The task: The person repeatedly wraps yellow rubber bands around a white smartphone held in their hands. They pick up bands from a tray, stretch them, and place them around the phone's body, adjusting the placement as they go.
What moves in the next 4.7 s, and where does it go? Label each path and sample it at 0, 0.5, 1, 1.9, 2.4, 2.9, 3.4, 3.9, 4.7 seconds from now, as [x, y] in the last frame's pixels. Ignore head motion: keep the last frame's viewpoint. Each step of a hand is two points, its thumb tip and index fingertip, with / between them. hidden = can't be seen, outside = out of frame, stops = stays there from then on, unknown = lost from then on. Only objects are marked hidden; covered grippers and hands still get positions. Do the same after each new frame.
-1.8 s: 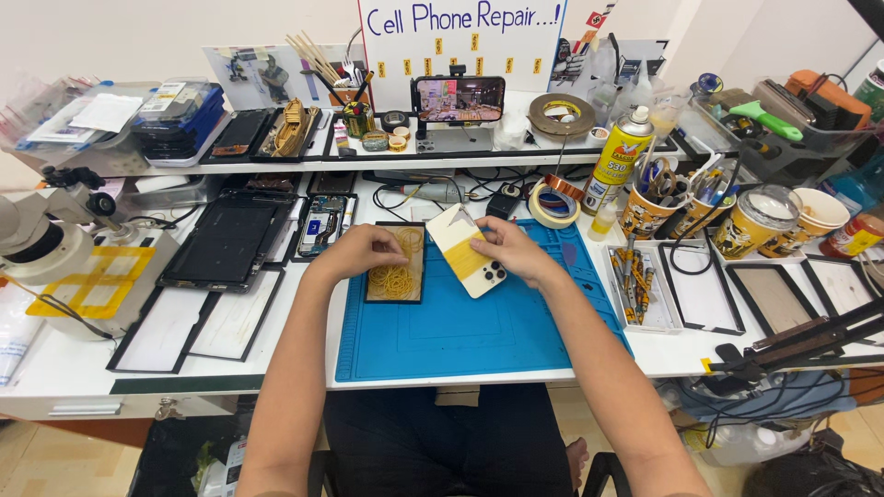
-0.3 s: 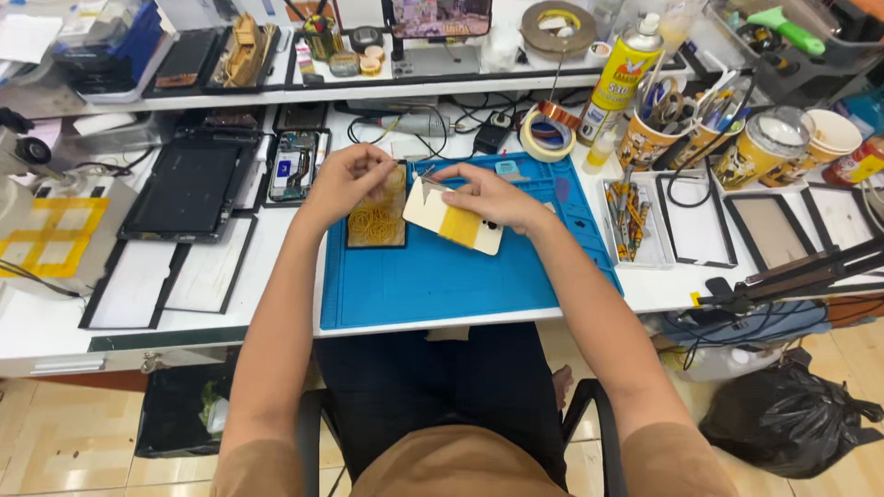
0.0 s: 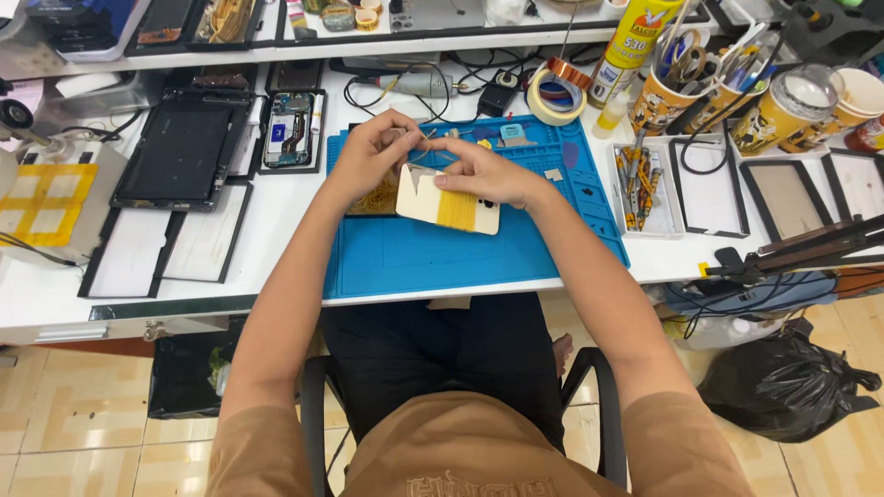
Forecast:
white smartphone wrapped in yellow bands: [449, 203] [454, 195] [468, 142] [470, 181] [442, 154] [445, 156] [447, 156] stops
yellow rubber band: [418, 146] [428, 144] [437, 142] [447, 168] [436, 132] [442, 139] [445, 138] [450, 142] [450, 150]
left hand: [417, 132]/[422, 131] [418, 131]/[418, 134] [428, 141]/[425, 153] [430, 155]/[442, 148] [417, 132]/[406, 107] [422, 140]/[413, 111] [419, 136]/[419, 121] [426, 149]/[423, 149] [428, 147]/[424, 146]
right hand: [435, 179]/[420, 150] [442, 172]/[441, 167] [472, 116]/[474, 121] [461, 155]/[454, 152] [454, 136]/[459, 129] [459, 139]/[471, 135] [466, 130]/[476, 135] [470, 136]/[482, 139] [471, 146]/[479, 151]

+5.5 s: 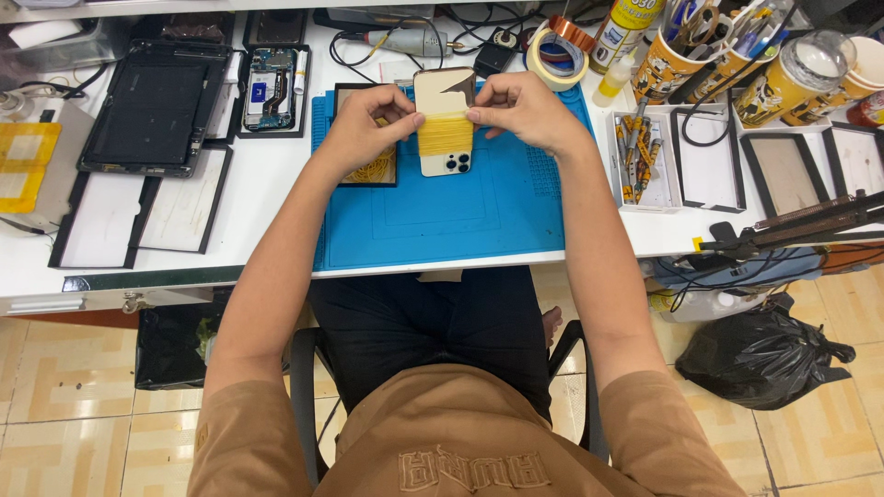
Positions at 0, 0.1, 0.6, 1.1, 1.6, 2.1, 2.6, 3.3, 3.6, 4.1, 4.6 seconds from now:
white smartphone wrapped in yellow bands: [445, 123] [445, 123] [445, 123] [446, 123] [445, 125] [444, 127] [438, 113] [450, 159] [450, 161] [450, 164] [457, 105]
yellow rubber band: hidden hidden hidden hidden hidden hidden hidden [383, 112] [411, 110] [421, 123] [427, 114]
left hand: [423, 118]/[416, 119] [421, 119]/[417, 113] [420, 118]/[416, 117] [424, 118]/[415, 120] [425, 118]/[420, 118] [416, 121]/[415, 104] [388, 130]/[379, 131] [381, 102]/[396, 98] [405, 105]/[422, 94] [417, 112]/[434, 98] [411, 108]/[424, 116]
right hand: [467, 114]/[472, 117] [466, 115]/[474, 118] [467, 113]/[471, 110] [466, 120]/[474, 123] [464, 117]/[469, 119] [448, 136]/[440, 108] [455, 118]/[453, 98] [438, 140]/[426, 127] [436, 141]/[417, 108] [437, 142]/[423, 136] [466, 78]/[456, 71]

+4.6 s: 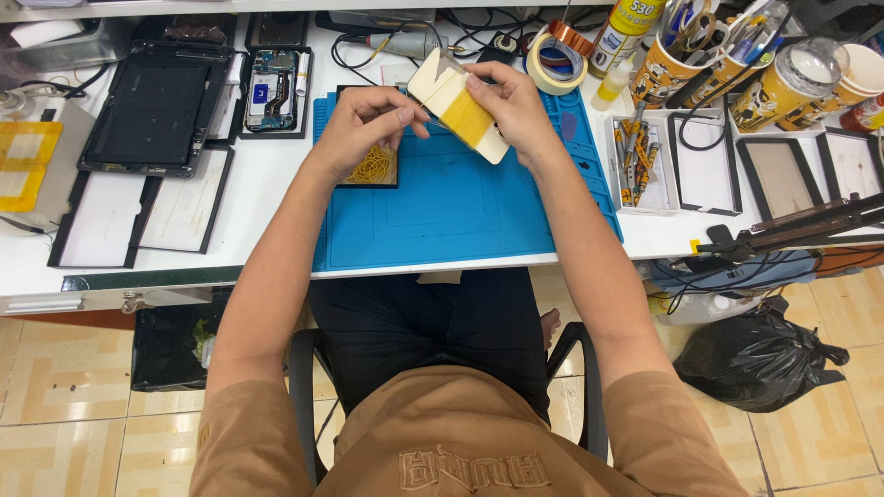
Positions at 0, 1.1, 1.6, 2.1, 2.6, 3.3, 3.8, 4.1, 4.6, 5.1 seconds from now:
white smartphone wrapped in yellow bands: [459, 108] [459, 165] [458, 151] [441, 121] [438, 130] stops
yellow rubber band: [430, 116] [442, 162] [436, 145] [431, 101] [435, 112] [441, 110] [441, 114] [440, 114] [441, 120] hidden
left hand: [414, 111]/[426, 118] [416, 108]/[409, 153] [422, 123]/[441, 121] [411, 103]/[412, 61] [421, 114]/[417, 69] [415, 109]/[414, 80] [416, 117]/[414, 93] [414, 115]/[415, 91] [418, 122]/[417, 101] [420, 120]/[422, 102]
right hand: [468, 81]/[458, 74] [446, 135]/[439, 131] [449, 123]/[439, 121] [452, 98]/[453, 89] [457, 98]/[460, 105] [465, 109]/[471, 105] [466, 116]/[472, 117] [465, 109]/[471, 106] [466, 115]/[472, 117] [461, 120]/[471, 116]

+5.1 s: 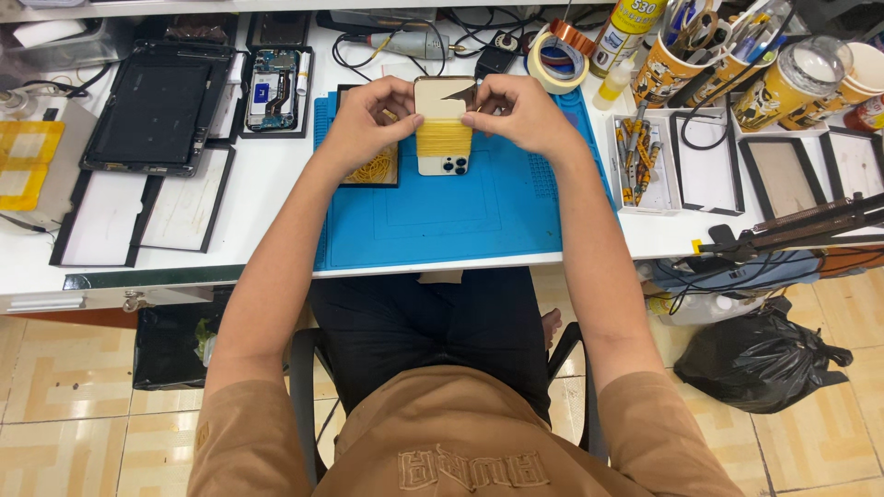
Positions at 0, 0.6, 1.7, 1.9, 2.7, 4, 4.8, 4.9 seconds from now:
white smartphone wrapped in yellow bands: [443, 127] [443, 126] [441, 123] [442, 125] [453, 114] [447, 123] [450, 165] [451, 165]
yellow rubber band: hidden hidden hidden hidden hidden [377, 123] [415, 110] [420, 115]
left hand: [420, 119]/[422, 102] [422, 118]/[421, 103] [419, 117]/[418, 96] [421, 118]/[422, 98] [385, 132]/[379, 129] [380, 125]/[380, 123] [416, 108]/[415, 101] [419, 112]/[421, 105]
right hand: [462, 119]/[472, 115] [461, 120]/[467, 107] [463, 117]/[467, 98] [464, 119]/[467, 103] [462, 101]/[463, 86] [456, 111]/[452, 101] [439, 142]/[418, 109] [440, 141]/[422, 129]

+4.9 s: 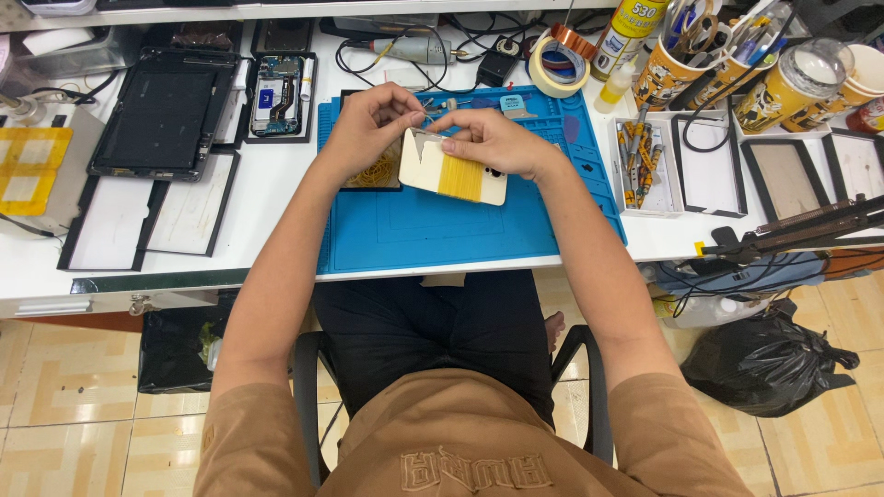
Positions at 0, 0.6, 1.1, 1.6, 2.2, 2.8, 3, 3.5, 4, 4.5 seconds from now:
white smartphone wrapped in yellow bands: [453, 170] [461, 133] [477, 100] [466, 186] [465, 150] [451, 115] [449, 117] [453, 123] [446, 125] [445, 126]
yellow rubber band: [421, 121] [424, 110] [430, 108] [443, 181] [444, 140] [440, 99] [438, 97] [449, 104] [445, 106] [444, 109]
left hand: [421, 118]/[423, 111] [412, 107]/[411, 125] [406, 100]/[397, 147] [433, 124]/[427, 155] [436, 154]/[448, 113] [418, 115]/[418, 66] [413, 106]/[411, 59] [426, 112]/[423, 82] [422, 104]/[414, 79] [423, 109]/[412, 79]
right hand: [442, 147]/[424, 135] [459, 105]/[453, 104] [485, 72]/[476, 77] [447, 166]/[440, 166] [457, 120]/[446, 111] [462, 90]/[458, 72] [461, 95]/[461, 82] [473, 85]/[476, 92] [467, 98]/[471, 80] [460, 108]/[464, 90]

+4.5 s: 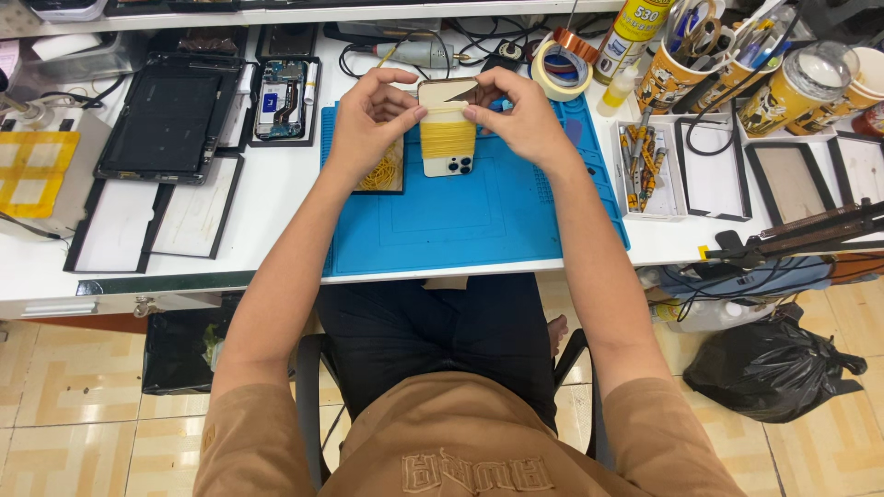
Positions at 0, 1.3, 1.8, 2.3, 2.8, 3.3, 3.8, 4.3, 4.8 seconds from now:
left hand: [425, 112]/[414, 82] [421, 110]/[414, 82] [423, 114]/[419, 82] [423, 118]/[420, 89] [423, 116]/[420, 92] [426, 120]/[427, 101] stops
right hand: [463, 111]/[466, 93] [471, 107]/[469, 76] [471, 106]/[470, 82] [470, 114]/[471, 102] [468, 115]/[470, 104] [469, 112]/[471, 103] [469, 118]/[475, 110] [469, 119]/[472, 109] [467, 124]/[466, 112]

